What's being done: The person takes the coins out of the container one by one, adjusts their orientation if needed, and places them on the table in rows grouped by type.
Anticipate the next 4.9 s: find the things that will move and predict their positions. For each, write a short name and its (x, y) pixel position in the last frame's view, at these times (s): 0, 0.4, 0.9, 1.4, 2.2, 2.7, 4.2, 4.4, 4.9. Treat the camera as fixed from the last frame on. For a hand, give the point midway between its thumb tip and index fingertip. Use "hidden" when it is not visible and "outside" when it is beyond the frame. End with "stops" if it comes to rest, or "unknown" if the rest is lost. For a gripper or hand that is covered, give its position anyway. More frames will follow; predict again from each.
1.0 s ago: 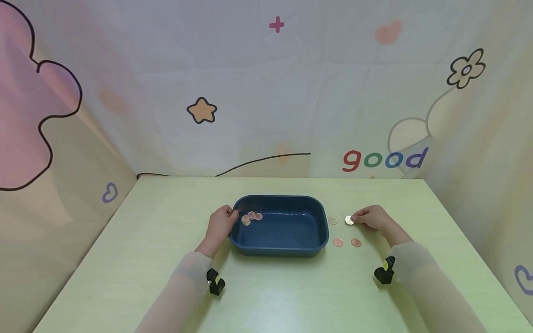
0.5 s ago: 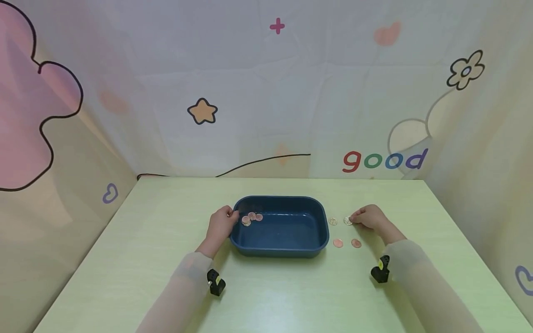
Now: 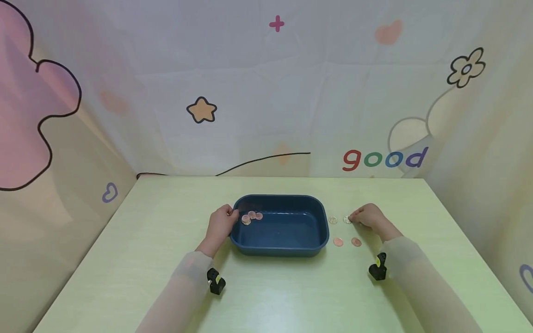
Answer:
copper coin: (246, 218) (246, 218) (246, 218) (246, 218) (246, 218) (246, 218) (248, 219) (252, 215) (284, 202)
right hand: (348, 217) (347, 217) (345, 200) (299, 184) (254, 206) (249, 213) (254, 212) (258, 208) (288, 198)

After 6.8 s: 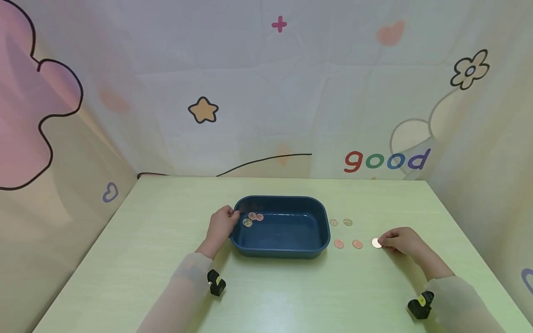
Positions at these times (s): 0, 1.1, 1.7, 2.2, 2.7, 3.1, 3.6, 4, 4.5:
right hand: (375, 237) (375, 237) (375, 226) (329, 193) (286, 190) (268, 202) (254, 210) (254, 213) (257, 215)

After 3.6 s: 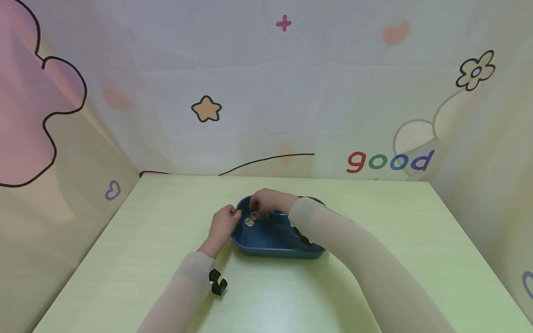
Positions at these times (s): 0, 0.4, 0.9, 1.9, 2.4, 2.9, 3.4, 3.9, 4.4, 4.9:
copper coin: (254, 216) (254, 216) (254, 219) (280, 204) (329, 203) (365, 225) (399, 239) (401, 245) stops
right hand: (256, 210) (256, 212) (259, 215) (284, 200) (328, 201) (362, 220) (395, 231) (397, 237) stops

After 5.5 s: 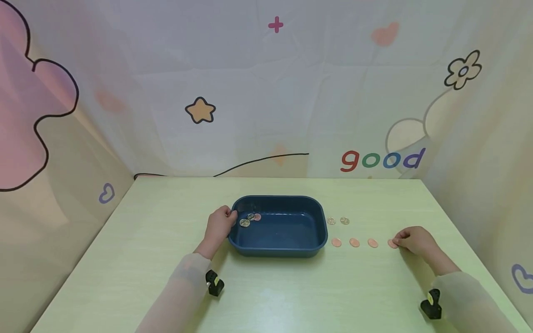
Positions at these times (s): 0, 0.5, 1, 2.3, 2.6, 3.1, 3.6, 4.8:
silver coin: (252, 216) (252, 216) (252, 216) (252, 216) (251, 218) (254, 227) (255, 213) (356, 212)
right hand: (390, 236) (363, 200) (299, 188) (254, 211) (255, 214) (259, 220) (259, 208) (352, 209)

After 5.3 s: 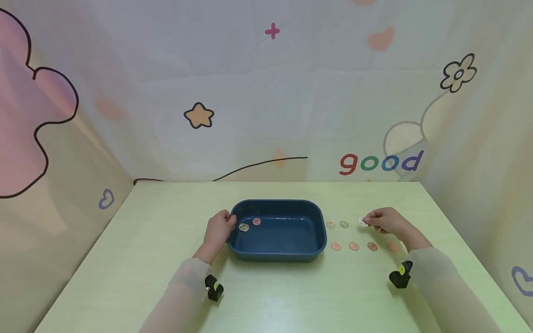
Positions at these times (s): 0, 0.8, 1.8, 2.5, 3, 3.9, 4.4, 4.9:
silver coin: (243, 227) (243, 227) (243, 227) (243, 227) (243, 227) (243, 227) (243, 227) (252, 218)
right hand: (360, 218) (359, 219) (361, 220) (331, 178) (277, 201) (249, 220) (250, 224) (256, 213)

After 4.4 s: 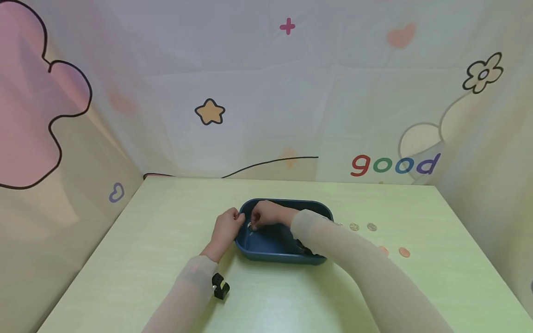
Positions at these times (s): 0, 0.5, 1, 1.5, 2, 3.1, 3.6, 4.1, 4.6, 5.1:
silver coin: (252, 226) (261, 218) (304, 206) (342, 211) (373, 215) (392, 227) (391, 226) (391, 227) (390, 227) hidden
right hand: (258, 223) (265, 212) (305, 202) (341, 208) (370, 211) (390, 221) (389, 221) (389, 221) (386, 208) (310, 198)

